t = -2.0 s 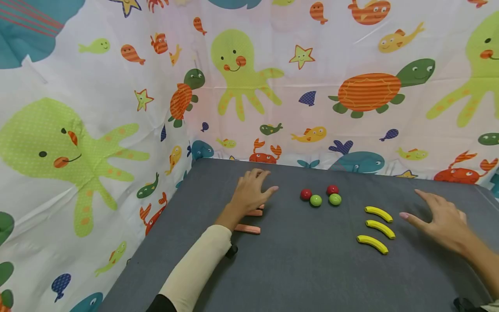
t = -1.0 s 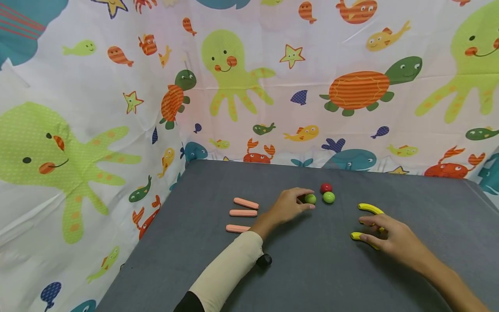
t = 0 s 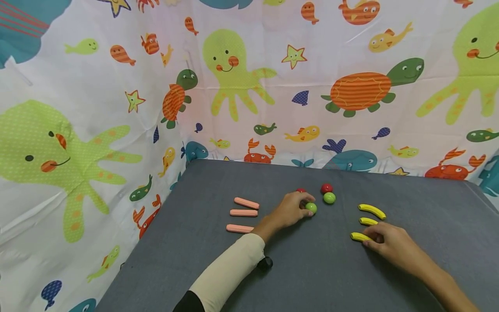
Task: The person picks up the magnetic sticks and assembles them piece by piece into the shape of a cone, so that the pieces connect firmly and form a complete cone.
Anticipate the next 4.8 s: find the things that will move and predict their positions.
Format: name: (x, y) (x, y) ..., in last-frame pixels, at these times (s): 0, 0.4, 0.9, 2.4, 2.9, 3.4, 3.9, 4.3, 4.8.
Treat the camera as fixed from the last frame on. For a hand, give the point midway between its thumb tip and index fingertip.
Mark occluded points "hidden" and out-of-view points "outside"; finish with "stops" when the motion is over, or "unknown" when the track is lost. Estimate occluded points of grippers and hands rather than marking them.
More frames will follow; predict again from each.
green magnetic ball: (311, 208) (308, 207) (306, 214) (311, 227) (312, 229) (316, 231) (319, 232) (320, 234) (318, 237)
curved yellow magnetic stick: (362, 237) (355, 232) (338, 224) (330, 231) (331, 237) (333, 247) (327, 252) (314, 252) (307, 248)
left hand: (316, 206) (314, 206) (311, 212) (315, 225) (314, 226) (314, 227) (315, 228) (316, 231) (320, 235)
right hand: (361, 240) (353, 234) (337, 227) (327, 231) (327, 236) (327, 238) (317, 231) (318, 232) (321, 237)

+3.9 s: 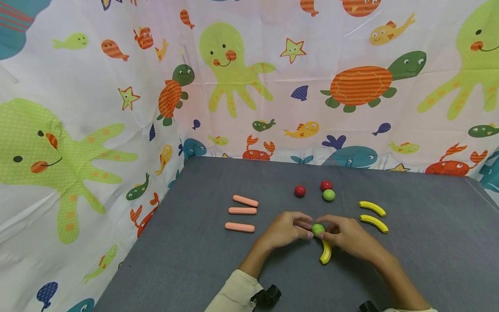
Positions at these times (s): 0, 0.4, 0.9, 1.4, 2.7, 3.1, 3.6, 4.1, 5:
green magnetic ball: (318, 230) (319, 232) (318, 235) (318, 237) (319, 237) (318, 237) (319, 239) (322, 240) (323, 241)
curved yellow magnetic stick: (327, 250) (313, 250) (306, 246) stops
curved yellow magnetic stick: (375, 222) (375, 222) (375, 222) hidden (373, 228) (370, 227) (352, 226) (337, 228) (334, 232)
left hand: (314, 226) (315, 229) (320, 233) stops
right hand: (317, 229) (318, 230) (320, 235) (332, 218) (368, 221) (366, 221) (351, 216) (336, 220) (334, 222)

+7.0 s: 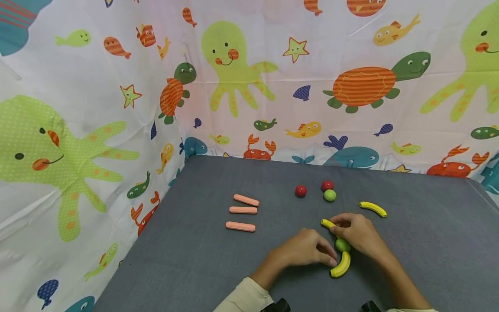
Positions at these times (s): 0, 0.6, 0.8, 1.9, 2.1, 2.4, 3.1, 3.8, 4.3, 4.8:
red magnetic ball: (301, 191) (301, 191) (301, 191) (300, 193) (300, 193) (301, 194) (306, 212) (308, 218) (312, 221) (313, 222)
left hand: (337, 260) (312, 212) (306, 197) (305, 192) (305, 192) (305, 192) (310, 210) (312, 218) stops

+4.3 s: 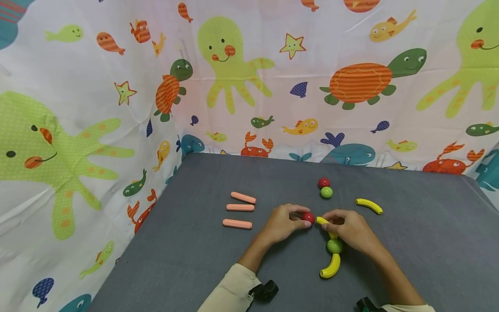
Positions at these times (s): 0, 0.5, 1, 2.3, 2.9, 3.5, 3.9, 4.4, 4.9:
green magnetic ball: (334, 246) (334, 246) (334, 246) (316, 253) (308, 250) (298, 241) (292, 236) (293, 237) hidden
curved yellow magnetic stick: (333, 268) (332, 268) (331, 267) (299, 255) (291, 244) (286, 230) (285, 224) (284, 221) (283, 218)
curved yellow magnetic stick: (327, 224) (327, 225) (327, 229) (329, 242) (326, 249) (316, 248) (309, 246) stops
red magnetic ball: (309, 218) (309, 219) (309, 221) (324, 220) (331, 229) (329, 234) (325, 235) stops
left hand: (311, 216) (312, 217) (308, 216) (301, 253) (291, 231) (289, 217) (290, 211) (308, 213) (328, 224)
right hand: (322, 222) (322, 224) (317, 218) (318, 220) (328, 227) (327, 232) (324, 234) (328, 219) (334, 199)

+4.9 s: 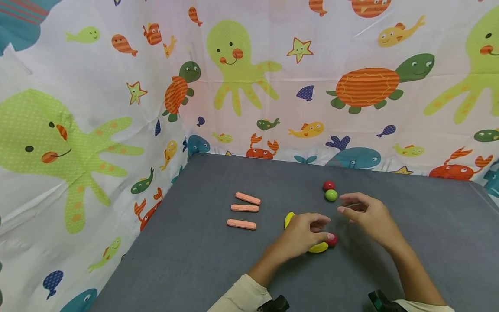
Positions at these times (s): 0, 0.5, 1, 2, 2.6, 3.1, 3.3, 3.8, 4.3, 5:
curved yellow magnetic stick: (373, 207) (373, 207) (373, 207) (368, 207) (369, 217) (349, 220) (345, 222) (340, 225) stops
left hand: (332, 227) (334, 235) (335, 239) (334, 240) (334, 239) (334, 239) (334, 239) (334, 239) (334, 239) (297, 211)
right hand: (339, 202) (354, 194) (363, 196) (369, 205) (367, 213) (348, 214) (343, 215) (338, 218) (337, 220) (336, 221)

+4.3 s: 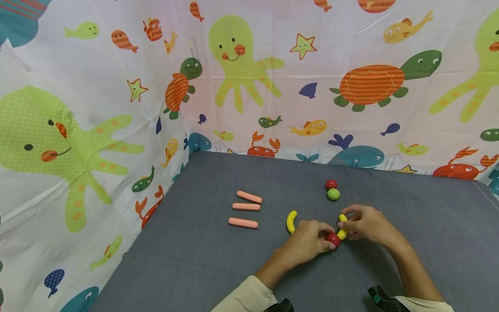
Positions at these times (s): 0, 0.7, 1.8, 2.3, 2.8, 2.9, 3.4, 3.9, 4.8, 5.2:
green magnetic ball: hidden (298, 236) (313, 247) stops
curved yellow magnetic stick: (290, 221) (291, 223) (306, 229) stops
curved yellow magnetic stick: hidden (315, 249) (332, 254) stops
red magnetic ball: (333, 240) (333, 241) (345, 241) stops
left hand: (336, 239) (299, 210) (311, 223) (312, 222) (312, 222) (312, 222) (317, 212) (329, 189) (339, 195) (336, 199)

